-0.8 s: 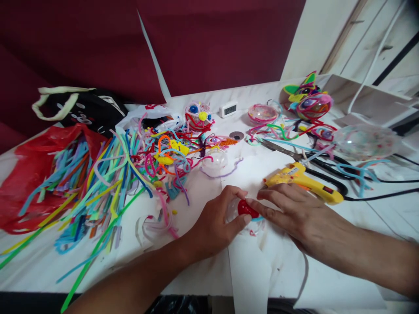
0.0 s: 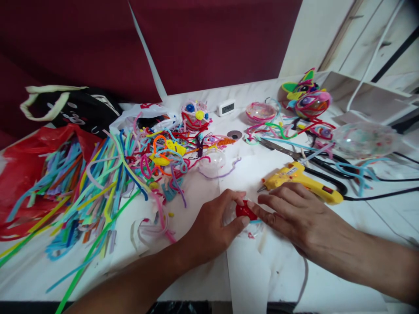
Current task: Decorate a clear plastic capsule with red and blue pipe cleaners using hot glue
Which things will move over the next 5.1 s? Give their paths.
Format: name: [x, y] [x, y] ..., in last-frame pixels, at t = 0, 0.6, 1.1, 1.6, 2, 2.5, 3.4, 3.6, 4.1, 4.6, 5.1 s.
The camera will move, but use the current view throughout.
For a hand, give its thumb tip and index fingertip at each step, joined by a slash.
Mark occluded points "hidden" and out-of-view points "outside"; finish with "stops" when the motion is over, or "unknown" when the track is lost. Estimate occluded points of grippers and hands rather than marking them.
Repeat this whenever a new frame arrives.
clear plastic capsule with red pipe cleaner coil: [245, 216] [245, 215] [246, 215] [246, 215] [245, 216] [246, 218] [248, 220] [249, 222] [256, 226] [254, 223] [264, 235]
long light blue pipe cleaner: [256, 222] [254, 223] [256, 223] [260, 220] [253, 223] [251, 224] [365, 241] [252, 225] [382, 235] [367, 228] [370, 220]
left hand: [247, 221]/[248, 200] [248, 219]/[247, 202] [248, 220]/[246, 205] [248, 220]/[245, 208] [248, 221]/[244, 208] [238, 214]/[247, 205] [244, 219]/[251, 211] [246, 220]/[251, 210] [253, 224]/[263, 219] [250, 224]/[264, 223] [254, 231]/[277, 236]
right hand: [270, 220]/[248, 208] [273, 222]/[255, 214] [275, 224]/[257, 215] [278, 224]/[258, 214] [267, 224]/[251, 215] [265, 223]/[250, 215] [264, 224]/[251, 218] [265, 225]/[253, 219] [272, 227]/[267, 219] [270, 223]/[268, 220] [281, 231]/[277, 221]

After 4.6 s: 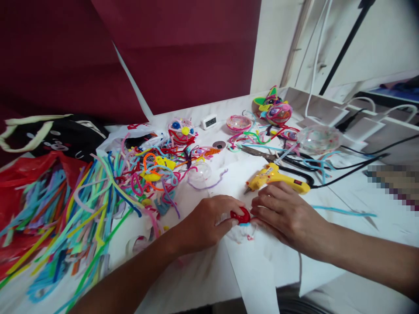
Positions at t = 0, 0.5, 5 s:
clear plastic capsule with red pipe cleaner coil: [241, 221] [250, 230] [245, 226]
long light blue pipe cleaner: [321, 208] [325, 203] [302, 206]
left hand: [238, 222]/[249, 219] [242, 228]/[260, 229] [245, 228]/[250, 217]
right hand: [253, 218]/[253, 217] [263, 223]/[260, 216] unknown

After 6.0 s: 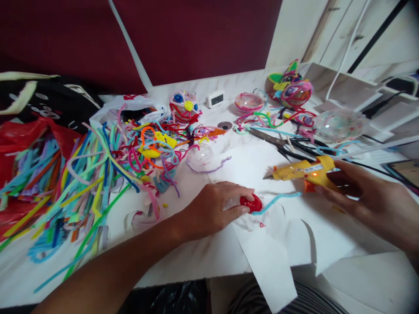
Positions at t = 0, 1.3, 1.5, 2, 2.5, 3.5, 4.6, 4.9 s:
long light blue pipe cleaner: [288, 195] [335, 183] [335, 183] [334, 183] [331, 180] [336, 178] [337, 178] [342, 179]
left hand: [249, 209]/[257, 200] [248, 210]/[256, 201] [248, 210]/[257, 202] [246, 211]/[251, 199] [245, 210]/[249, 191] [247, 213]/[249, 196] [247, 209]/[248, 198] [244, 208]/[248, 200]
right hand: [321, 187]/[322, 166] [262, 212]/[261, 209] [261, 211]/[262, 203] [258, 211]/[257, 200] [258, 211]/[248, 194] [258, 210]/[246, 200] [258, 209]/[247, 201] [259, 208]/[249, 202]

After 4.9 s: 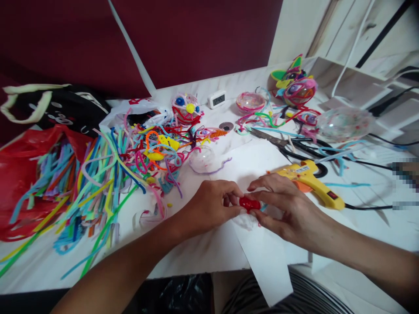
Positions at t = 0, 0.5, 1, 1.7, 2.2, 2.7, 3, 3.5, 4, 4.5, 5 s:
left hand: [242, 209]/[246, 201] [244, 211]/[245, 205] [243, 211]/[245, 206] [242, 209]/[244, 205] [239, 209]/[243, 204] [239, 209]/[243, 204] [241, 211]/[243, 203] [242, 211]/[246, 202] [242, 233]/[252, 208] stops
right hand: [256, 210]/[246, 204] [257, 210]/[248, 208] [256, 210]/[248, 208] [256, 209]/[248, 209] [254, 209]/[247, 209] [254, 210]/[248, 211] [254, 209]/[246, 208] [254, 209]/[247, 207] [256, 207]/[252, 209] [255, 207]/[253, 211] [253, 207]/[255, 215]

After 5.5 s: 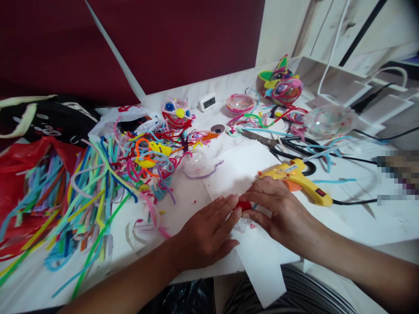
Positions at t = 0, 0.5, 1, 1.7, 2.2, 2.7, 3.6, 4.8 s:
yellow hot glue gun: [295, 174] [295, 174] [295, 174] [295, 174] [295, 174] [294, 174] [354, 162] hidden
long light blue pipe cleaner: [323, 181] [315, 179] [316, 179] [325, 183] [323, 182] [300, 186] stops
left hand: [236, 244]/[243, 214] [234, 243]/[243, 214] [237, 242]/[242, 213] [236, 226]/[245, 214] [233, 221]/[241, 204] [234, 218]/[241, 204] [236, 219]/[240, 201] [226, 215]/[233, 202]
right hand: [244, 210]/[240, 207] [244, 212]/[239, 194] [249, 217]/[247, 200] [252, 215]/[251, 211] [252, 216]/[250, 211] [308, 198]/[308, 187] [359, 199]/[342, 173] unknown

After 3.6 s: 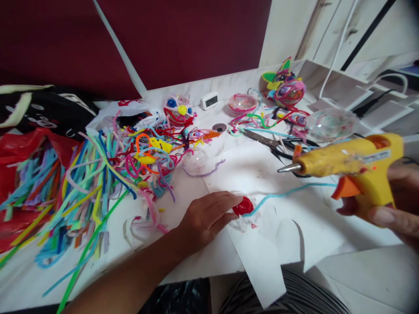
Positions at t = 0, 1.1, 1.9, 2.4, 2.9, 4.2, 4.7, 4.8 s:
yellow hot glue gun: [357, 164] hidden [303, 255] [296, 253] hidden hidden hidden hidden
left hand: [238, 218]/[243, 200] [228, 214]/[236, 201] [230, 217]/[236, 208] [229, 218]/[236, 209] [228, 218]/[236, 209] [230, 219]/[237, 213] stops

